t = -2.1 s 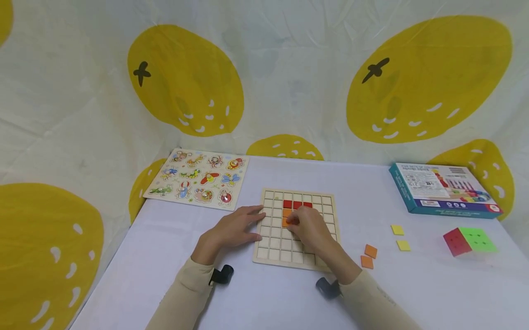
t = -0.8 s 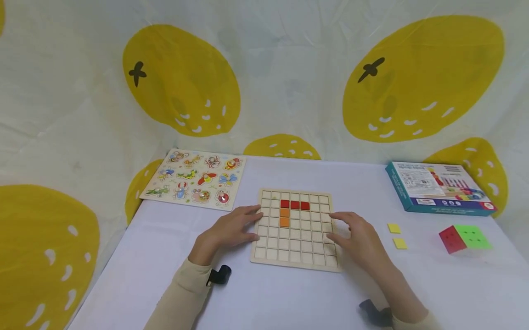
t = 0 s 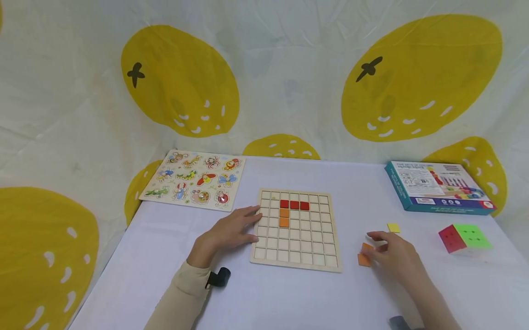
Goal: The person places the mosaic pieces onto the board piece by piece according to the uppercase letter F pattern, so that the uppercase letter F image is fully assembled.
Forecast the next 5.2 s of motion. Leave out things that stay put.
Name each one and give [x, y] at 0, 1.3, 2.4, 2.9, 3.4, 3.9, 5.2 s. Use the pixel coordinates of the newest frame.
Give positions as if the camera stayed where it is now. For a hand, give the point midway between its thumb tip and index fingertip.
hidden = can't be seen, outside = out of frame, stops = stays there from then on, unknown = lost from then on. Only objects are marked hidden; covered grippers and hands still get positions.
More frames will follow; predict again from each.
orange square mosaic tile: [367, 249] [369, 247] [306, 226] [287, 230] stops
right hand: [371, 244] [371, 250] [310, 228] [291, 232] [288, 238] [289, 237] [298, 239]

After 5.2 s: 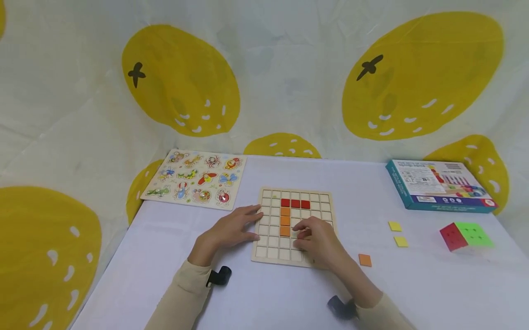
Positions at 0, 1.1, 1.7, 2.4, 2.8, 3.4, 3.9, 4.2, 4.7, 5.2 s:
orange square mosaic tile: [365, 260] [365, 260] [365, 260] [363, 256] [366, 246] [356, 234] [337, 226] [324, 229] [304, 234] [290, 242]
right hand: [299, 238] [368, 248] [368, 257] [367, 258] [368, 251] [359, 237] [342, 229] [329, 234] [309, 242] [295, 247]

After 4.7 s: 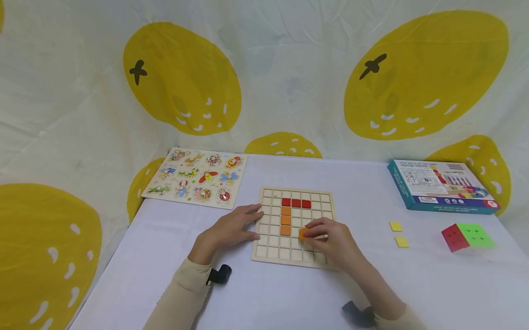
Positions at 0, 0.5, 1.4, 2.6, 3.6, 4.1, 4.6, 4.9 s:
orange square mosaic tile: [304, 234] [290, 241] [285, 241] stops
right hand: [309, 241] [295, 246] [289, 247] [293, 249] [390, 243] [404, 248] stops

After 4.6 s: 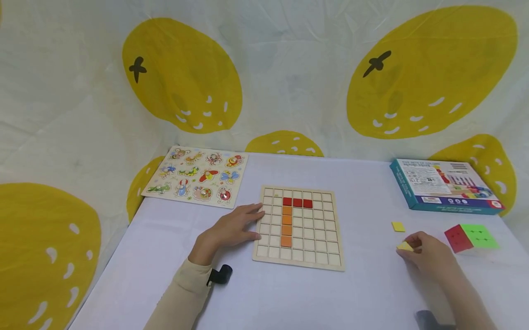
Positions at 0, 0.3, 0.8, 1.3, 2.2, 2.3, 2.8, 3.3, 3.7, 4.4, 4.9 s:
yellow square mosaic tile: [404, 247] [406, 244] [388, 236] [358, 222] [301, 222] [300, 222] stops
right hand: [408, 252] [408, 249] [393, 237] [362, 223] [308, 227] [306, 226] [303, 224] [303, 225] [303, 225] [306, 224] [349, 221]

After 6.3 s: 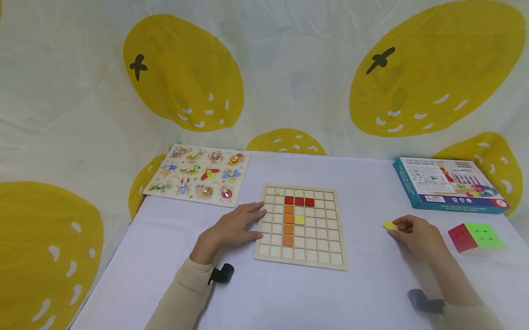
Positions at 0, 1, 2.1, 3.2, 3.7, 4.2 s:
yellow square mosaic tile: [389, 225] [386, 222] [329, 219] [309, 219] stops
right hand: [400, 230] [393, 221] [333, 222] [316, 224] stops

